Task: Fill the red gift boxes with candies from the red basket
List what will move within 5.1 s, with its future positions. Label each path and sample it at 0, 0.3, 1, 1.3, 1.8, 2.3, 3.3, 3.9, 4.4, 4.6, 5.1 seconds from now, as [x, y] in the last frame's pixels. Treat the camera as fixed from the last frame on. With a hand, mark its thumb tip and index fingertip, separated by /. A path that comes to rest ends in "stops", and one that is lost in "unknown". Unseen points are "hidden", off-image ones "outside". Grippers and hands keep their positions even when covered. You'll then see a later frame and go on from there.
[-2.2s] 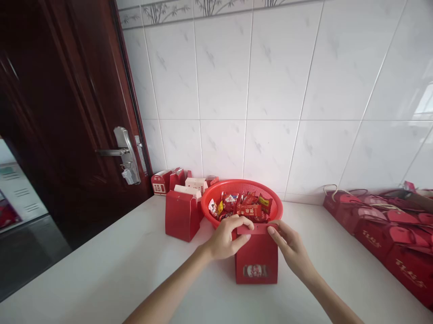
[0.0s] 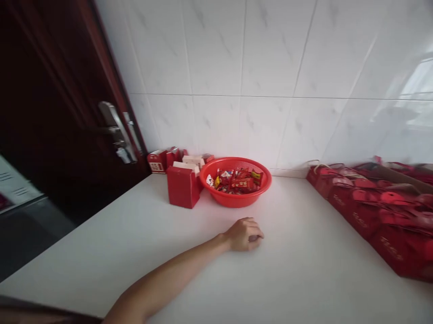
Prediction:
red gift box with window: [183, 186] [183, 186] [185, 192] [179, 196] [211, 226] [232, 229] [227, 229] stops
left hand: [260, 239]/[262, 243] [260, 239]/[261, 243] [189, 169]/[188, 174] [171, 175]/[174, 180] [193, 181]/[204, 181] [224, 191]/[236, 191] [220, 180]/[221, 179] [225, 185]/[233, 177] [226, 194]/[229, 190] [222, 196]/[227, 192] [227, 182]/[235, 178]

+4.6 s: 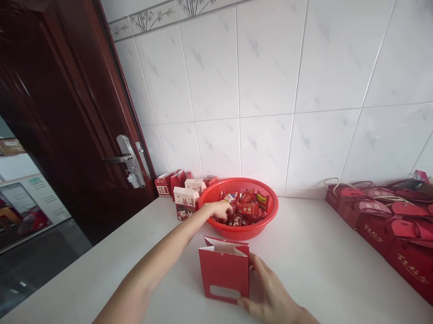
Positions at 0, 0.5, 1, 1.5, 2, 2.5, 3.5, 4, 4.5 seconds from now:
left hand: [225, 224]/[232, 219] [231, 208]/[240, 202] [235, 226]/[237, 219] [245, 199]/[241, 200] [246, 230]/[250, 225] [250, 230]/[252, 221] unknown
right hand: [239, 304]/[238, 254] [258, 275]/[249, 251] [248, 195]/[246, 195] [241, 202]/[242, 200] [255, 190]/[255, 191] [254, 191]/[255, 192] [254, 191]/[255, 192] [256, 189]/[257, 189] [257, 190]/[257, 189]

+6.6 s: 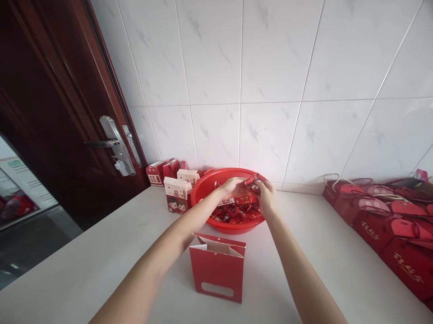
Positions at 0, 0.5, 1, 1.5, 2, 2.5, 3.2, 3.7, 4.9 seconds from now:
handful of red wrapped candies: [254, 183] [256, 187] [261, 186] [259, 189] stops
right hand: [255, 181]/[255, 184] [252, 179]/[255, 184] [260, 177]/[262, 182] [262, 175]/[261, 180] [262, 176]/[260, 180] [261, 177]/[257, 179] [255, 180]/[256, 181] [259, 177]/[258, 180] [257, 177]/[258, 180]

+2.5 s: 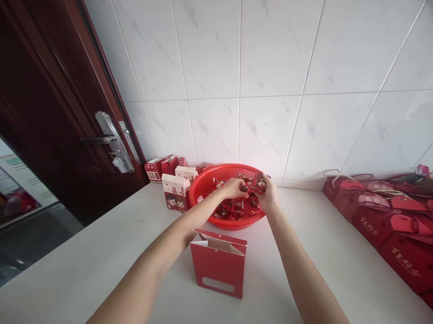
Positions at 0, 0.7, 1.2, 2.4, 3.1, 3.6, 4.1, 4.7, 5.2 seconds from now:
handful of red wrapped candies: [258, 184] [254, 186] [258, 186] [257, 186] [257, 182] [262, 179] [258, 185] [243, 187] [258, 202]
left hand: [246, 198]/[243, 193] [250, 183]/[253, 177] [228, 191]/[233, 191] [215, 209]/[223, 207] [222, 205]/[233, 203] [233, 216]/[241, 221] [240, 187]/[236, 181] [238, 170]/[238, 166] [207, 245]/[212, 249]
right hand: [260, 174]/[256, 176] [254, 177]/[255, 178] [258, 174]/[258, 177] [256, 174]/[257, 177] [256, 168]/[257, 173] [261, 165]/[261, 169] [253, 168]/[254, 175] [240, 173]/[239, 177] [248, 187]/[249, 195]

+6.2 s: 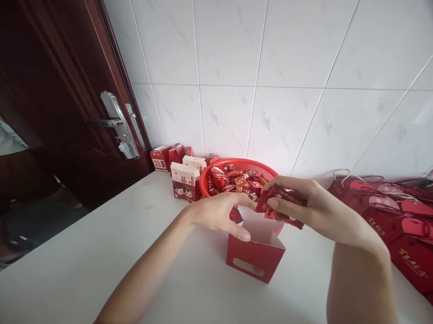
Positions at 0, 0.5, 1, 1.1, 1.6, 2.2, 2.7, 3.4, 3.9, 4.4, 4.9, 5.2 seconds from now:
red gift box with window: [254, 248] [253, 246] [253, 247] [253, 247] [253, 246] [255, 243] [254, 230] [247, 221] [250, 215] [250, 213] [256, 212] [250, 197]
handful of red wrapped candies: [280, 205] [271, 207] [260, 215] [260, 220] [264, 205] hidden hidden hidden hidden hidden hidden hidden
left hand: [251, 241]/[261, 213] [251, 241]/[260, 214] [251, 242]/[257, 216] [251, 240]/[260, 213] [251, 240]/[260, 214] [254, 233]/[260, 221] [251, 200]/[260, 199] [238, 182]/[246, 163] [240, 182]/[243, 165] [239, 182]/[239, 181] [242, 183]/[241, 174] [233, 170]/[226, 182]
right hand: [268, 201]/[268, 205] [263, 206]/[263, 216] [261, 206]/[258, 219] [262, 205]/[261, 220] [263, 208]/[261, 215] [257, 221]/[250, 228] [269, 200]/[261, 192] [259, 188]/[252, 194] [267, 181]/[259, 184] [270, 175]/[254, 181] [269, 179]/[262, 182] [270, 169]/[264, 174]

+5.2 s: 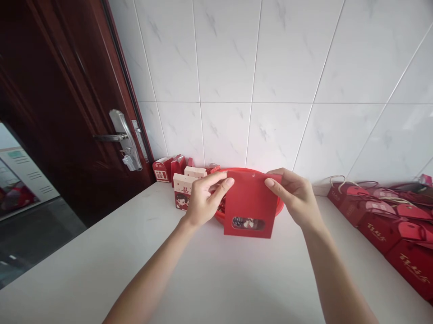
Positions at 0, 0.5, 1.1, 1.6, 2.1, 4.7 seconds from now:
red gift box with window: [251, 205] [235, 206] [262, 229] [290, 262] outside hidden
red and cream gift box with cartoon couple: [185, 193] [185, 193] [185, 193] [185, 193] [185, 193] [183, 202]
left hand: [234, 180]/[227, 191] [220, 175]/[218, 186] [254, 200]/[256, 201] [284, 230]/[284, 232] [287, 270]/[290, 266] [182, 178]/[179, 185]
right hand: [267, 178]/[262, 182] [260, 185]/[251, 181] [272, 199]/[263, 202] [307, 234]/[304, 244] outside unknown

